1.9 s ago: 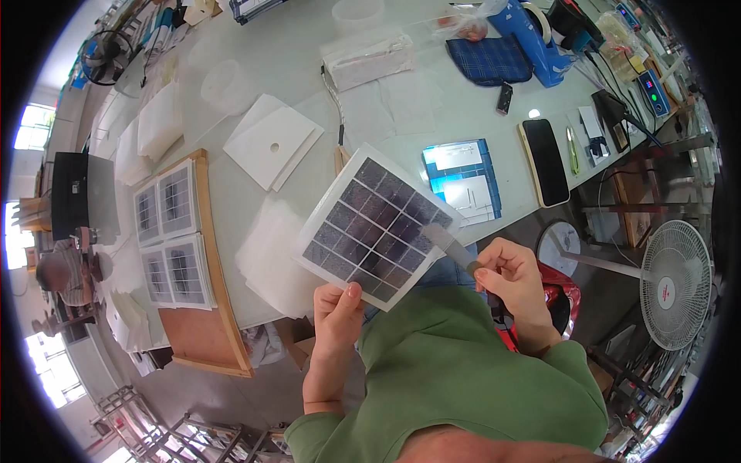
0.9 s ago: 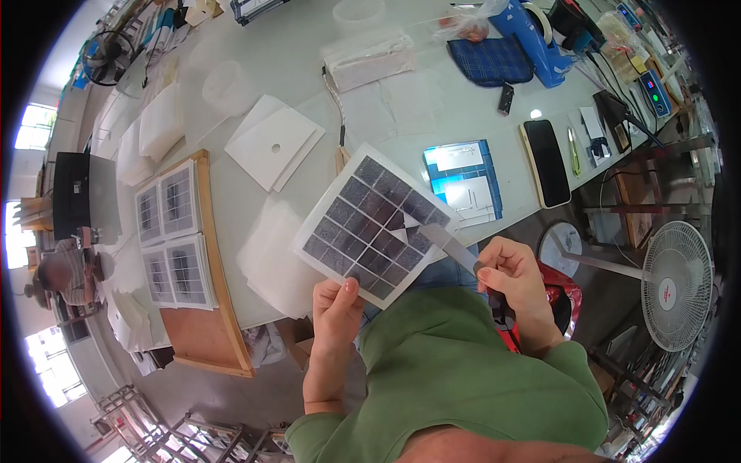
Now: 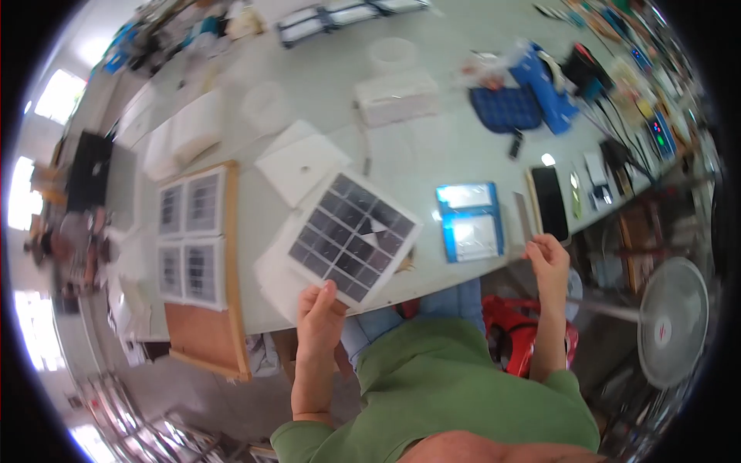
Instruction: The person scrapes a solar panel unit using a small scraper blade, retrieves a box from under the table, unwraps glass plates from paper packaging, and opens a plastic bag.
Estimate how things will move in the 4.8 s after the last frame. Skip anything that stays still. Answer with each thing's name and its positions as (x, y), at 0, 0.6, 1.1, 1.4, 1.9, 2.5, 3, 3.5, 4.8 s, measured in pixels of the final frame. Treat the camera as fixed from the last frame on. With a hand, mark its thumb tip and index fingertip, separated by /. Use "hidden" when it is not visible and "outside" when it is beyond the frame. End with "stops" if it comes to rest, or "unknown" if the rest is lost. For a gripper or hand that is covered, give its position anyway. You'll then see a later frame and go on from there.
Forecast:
small solar panel: (352, 237) (295, 272) (251, 303) (237, 306) (243, 327) (297, 338) (396, 294) (344, 321) (283, 339)
white backing sheet with a hole: hidden hidden hidden hidden (210, 318) (201, 312) (199, 277) (216, 347) (216, 347)
left hand: (316, 291)/(333, 291) (283, 330)/(297, 319) (253, 355)/(258, 340) (243, 355)/(247, 341) (220, 363)/(224, 334) (202, 343)/(206, 323) (192, 318)/(195, 295) (218, 379)/(243, 361) (233, 386)/(258, 314)
right hand: (530, 246)/(531, 241) (376, 258)/(365, 239) (220, 300)/(206, 288) (205, 311)/(190, 301) (204, 351)/(184, 356) (292, 367)/(283, 379) (440, 318)/(431, 330) (377, 340)/(371, 354) (322, 361)/(305, 364)

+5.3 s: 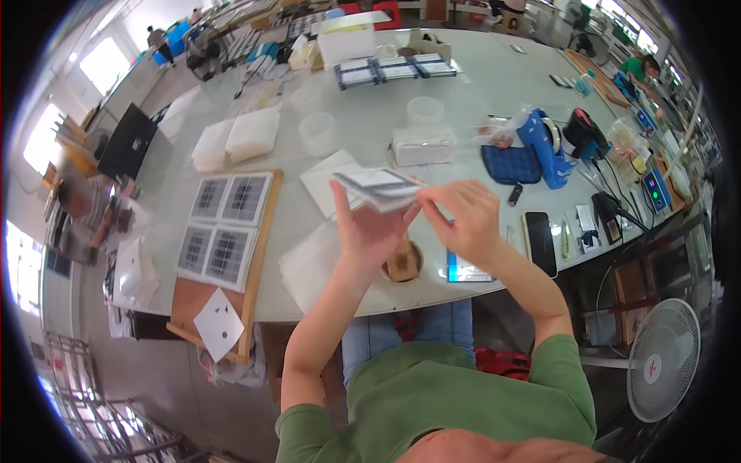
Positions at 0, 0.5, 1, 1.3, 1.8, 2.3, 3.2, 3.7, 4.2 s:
small solar panel: (379, 186) (449, 118) (450, 107) stops
white backing sheet with a hole: (219, 324) (219, 324) (219, 324) (219, 324) (216, 330) (223, 355) (211, 413) (243, 399) (343, 265)
left hand: (327, 181)/(393, 168) (423, 115)/(462, 105) (407, 169)/(436, 180) (240, 340)/(214, 331) (215, 351)/(194, 351) (217, 381)/(217, 376) (209, 442)/(203, 435) (239, 422)/(234, 413) (306, 295)/(307, 280)
right hand: (430, 201)/(430, 197) (479, 113)/(480, 112) (475, 120)/(476, 116) (431, 166)/(428, 159) (298, 315)/(295, 309) (292, 333)/(289, 326) (331, 371)/(327, 373) (285, 369)/(281, 385) (463, 312)/(453, 306)

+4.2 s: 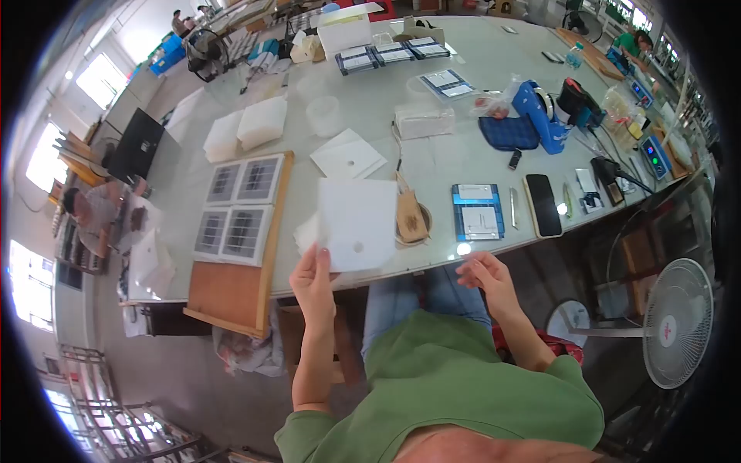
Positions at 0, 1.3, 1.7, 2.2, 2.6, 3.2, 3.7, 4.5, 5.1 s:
white backing sheet with a hole: (357, 223) (345, 158) stops
paper-wrapped package of glass plates: (323, 341) (323, 341) (323, 341) (323, 341) (323, 341) (323, 341) (324, 339) (309, 348) (286, 388)
left hand: (323, 251)/(322, 238) (267, 262)/(242, 253) (238, 316)/(226, 320) (247, 303)/(238, 312) (308, 338)/(303, 339) (331, 334)/(316, 332) (328, 343)/(315, 331) (323, 349)/(291, 345) (296, 414)/(300, 396)
right hand: (474, 262)/(463, 258) (363, 254)/(347, 248) (306, 341)/(295, 340) (190, 322)/(187, 311) (189, 306)/(170, 293) (194, 295)/(173, 290) (194, 296)/(172, 281) (191, 300)/(170, 291) (246, 376)/(279, 351)

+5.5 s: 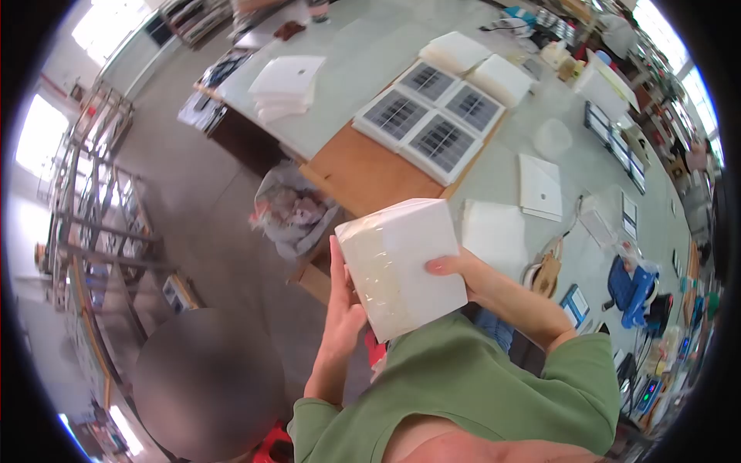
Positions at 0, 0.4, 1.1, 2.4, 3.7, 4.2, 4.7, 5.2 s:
paper-wrapped package of glass plates: (401, 266) (498, 246) (568, 288) (580, 173) (567, 130) (569, 131) (571, 130) (578, 126)
green utility knife: hidden (603, 359) (603, 359) (603, 359) (603, 359) (602, 361) (602, 358) (627, 333)
right hand: (431, 266)/(409, 236) (518, 238)/(478, 225) (583, 285)/(578, 278) (602, 177)/(577, 171) (621, 272)/(616, 269) (599, 364)/(596, 374) (596, 364)/(596, 368) (625, 340)/(625, 337)

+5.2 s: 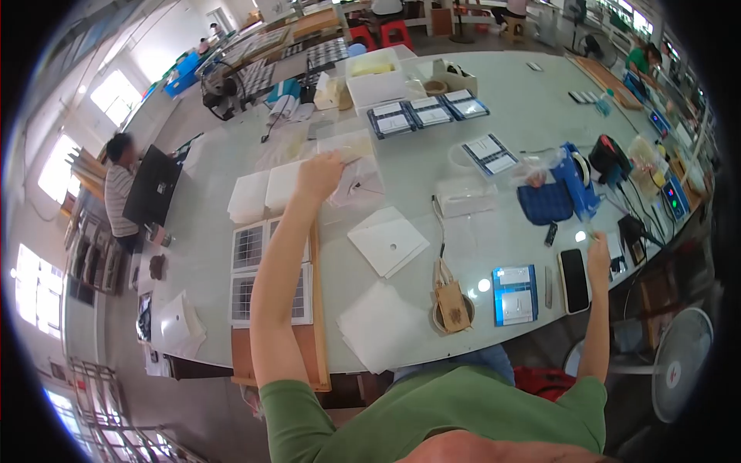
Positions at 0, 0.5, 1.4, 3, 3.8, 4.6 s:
paper-wrapped package of glass plates: (351, 171) (349, 169) (347, 164) (330, 169) (337, 169) (336, 170)
green utility knife: (592, 231) (381, 164) (366, 154) (596, 267) (589, 279) (589, 279)
left hand: (343, 166)/(336, 160) (335, 168)/(334, 167) (338, 165)/(336, 162) (294, 172)/(297, 173) (308, 172)/(316, 181) (297, 187)/(276, 189)
right hand: (594, 241)/(594, 235) (386, 171)/(382, 153) (371, 161)/(369, 149) (595, 273)/(596, 275) (552, 228)/(560, 212) (334, 137)/(341, 140)

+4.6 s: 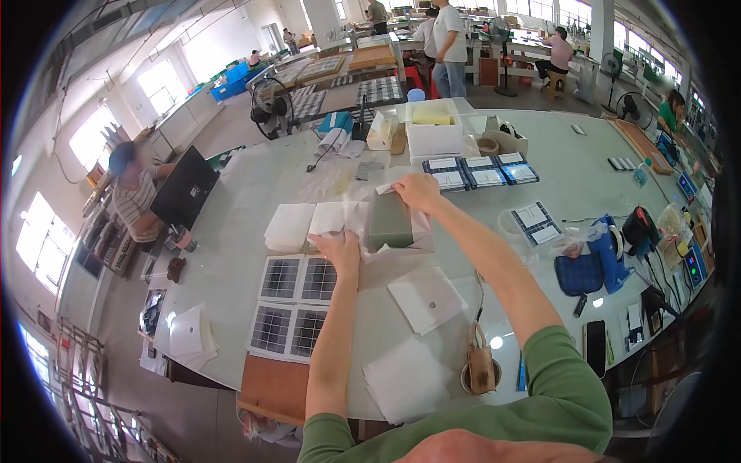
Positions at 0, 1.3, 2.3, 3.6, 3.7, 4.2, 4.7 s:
small stack of glass plates: (390, 214) (394, 211) (394, 217) (428, 221) (430, 223) (430, 223) (439, 227)
left hand: (347, 229)/(323, 226) (385, 213)/(383, 214) (383, 213)/(385, 219) (421, 258)/(391, 221) (424, 261)/(389, 226) (423, 262)/(399, 224) (428, 264)/(385, 217)
right hand: (393, 186)/(398, 190) (416, 200)/(430, 199) (395, 229)/(398, 214) (426, 208)/(427, 214) (432, 208)/(433, 214) (433, 206)/(436, 209) (447, 211)/(450, 216)

